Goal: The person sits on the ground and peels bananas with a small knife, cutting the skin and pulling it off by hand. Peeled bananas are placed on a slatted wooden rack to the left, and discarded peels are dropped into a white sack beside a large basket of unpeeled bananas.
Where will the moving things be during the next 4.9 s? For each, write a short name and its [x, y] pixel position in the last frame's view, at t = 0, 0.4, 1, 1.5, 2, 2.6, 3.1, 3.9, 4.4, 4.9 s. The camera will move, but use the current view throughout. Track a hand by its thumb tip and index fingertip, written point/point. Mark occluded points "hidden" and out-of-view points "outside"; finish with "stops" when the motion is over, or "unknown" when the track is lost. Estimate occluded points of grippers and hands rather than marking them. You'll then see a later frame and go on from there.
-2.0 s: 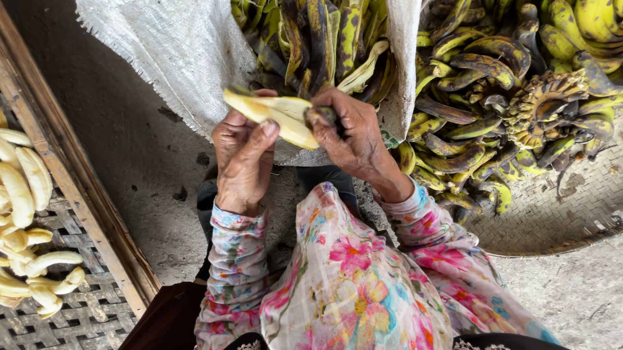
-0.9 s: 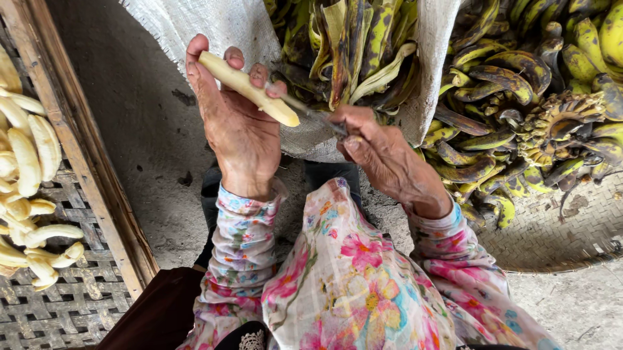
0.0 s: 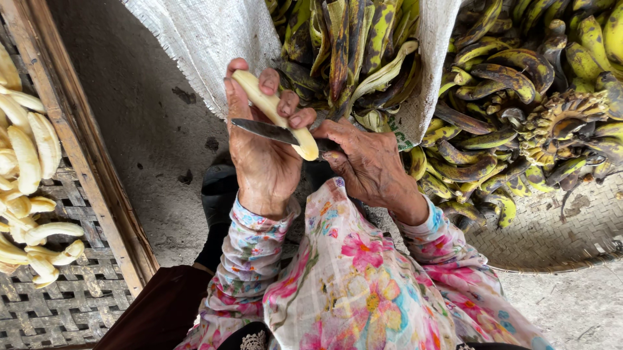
dark-handled knife: [282, 135] [282, 120] [261, 86] [474, 99] [472, 106] [318, 83] [308, 107] [359, 77] [311, 77] [372, 63]
banana: [275, 114] [306, 132] [306, 133] [77, 153] hidden hidden hidden hidden hidden hidden
banana: hidden hidden hidden hidden [470, 106] [321, 111] [335, 105] [272, 117] [262, 96] [299, 114]
left hand: [223, 83]/[242, 72] [268, 93]/[286, 87] [261, 98]/[286, 87] [7, 145]/[26, 114] [23, 148]/[12, 130] [326, 118]/[317, 84] [326, 125]/[322, 93] [272, 109]/[275, 96] [261, 104]/[254, 78] [289, 124]/[292, 85]
right hand: [324, 154]/[316, 135] [325, 146]/[323, 123] [313, 157]/[324, 110] [432, 141]/[434, 126] [472, 115]/[487, 101] [355, 132]/[346, 94] [353, 141]/[360, 94] [377, 114]/[358, 105] [315, 130]/[319, 102] [333, 110]/[338, 102]

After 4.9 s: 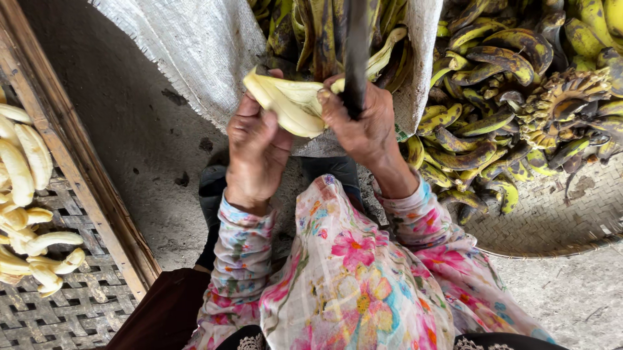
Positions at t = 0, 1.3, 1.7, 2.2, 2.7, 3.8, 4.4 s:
dark-handled knife: [357, 49] [274, 132] [275, 140] [259, 129] [258, 114] [404, 118] [594, 107]
banana: [284, 107] [225, 85] [233, 95] [261, 107] [289, 126] [202, 138] hidden
banana peel: [307, 95] [330, 13] stops
left hand: [272, 119]/[274, 77] [172, 69]/[175, 46] [183, 83]/[188, 65] [210, 77]/[222, 63] [243, 95]/[262, 70] [149, 112]/[173, 101] [123, 156]/[34, 111]
right hand: [320, 101]/[324, 92] [326, 157]/[314, 131] [320, 156]/[312, 133] [309, 151]/[305, 135] [308, 140]/[305, 120] [385, 152]/[397, 131] [518, 134]/[529, 115]

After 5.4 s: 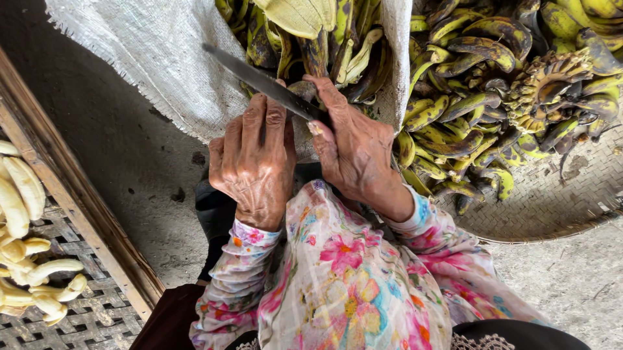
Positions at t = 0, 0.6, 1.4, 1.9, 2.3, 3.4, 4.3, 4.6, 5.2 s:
dark-handled knife: [271, 87] [393, 67] [287, 69] [354, 54] [307, 114] [251, 147] [249, 124] [234, 98] [432, 106]
banana: [300, 92] [139, 110] [255, 125] [223, 135] [195, 104] [233, 119] [276, 136] [282, 133] [72, 183]
banana peel: hidden hidden [278, 110] [291, 88] [234, 64] stops
left hand: [282, 110]/[278, 89] [104, 111]/[114, 82] [291, 135]/[248, 94] [244, 128]/[219, 86] [129, 106]/[151, 84] [171, 107]/[190, 91] [225, 108]/[247, 100] [228, 111]/[249, 88] outside/[25, 141]
right hand: [316, 125]/[318, 82] [386, 100]/[364, 86] [293, 116]/[309, 111] [314, 67]/[315, 78] [310, 150]/[300, 131] [303, 161]/[298, 138] [304, 149]/[302, 128] [298, 145]/[300, 118] [414, 132]/[421, 126]

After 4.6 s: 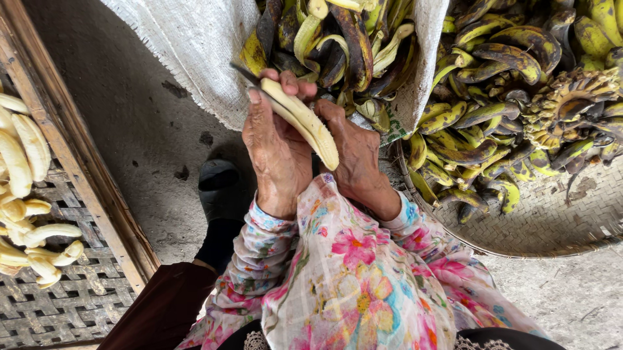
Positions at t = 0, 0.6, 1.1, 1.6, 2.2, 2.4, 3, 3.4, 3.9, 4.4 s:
dark-handled knife: [253, 80] [451, 112] [525, 111] [292, 60] [281, 58] [330, 65] [380, 64] [299, 77] [373, 60] [383, 60]
banana: [302, 122] [83, 148] hidden hidden hidden hidden hidden hidden hidden hidden
banana: hidden hidden [481, 139] [294, 88] [320, 90] [312, 112] [221, 78] [277, 85] [291, 106] [294, 128]
left hand: [250, 92]/[273, 71] [8, 138]/[39, 99] [96, 144]/[56, 109] [296, 103]/[284, 53] [301, 111]/[305, 76] [314, 117]/[307, 86] [197, 77]/[209, 52] [269, 94]/[271, 66] [303, 119]/[273, 77] [293, 119]/[267, 80]
right hand: [312, 136]/[318, 108] [430, 136]/[438, 130] [478, 148]/[487, 132] [342, 116]/[330, 69] [327, 110]/[330, 78] [354, 102]/[337, 88] [344, 119]/[344, 82] [313, 109]/[321, 92] [333, 111]/[329, 106] [338, 94]/[333, 91]

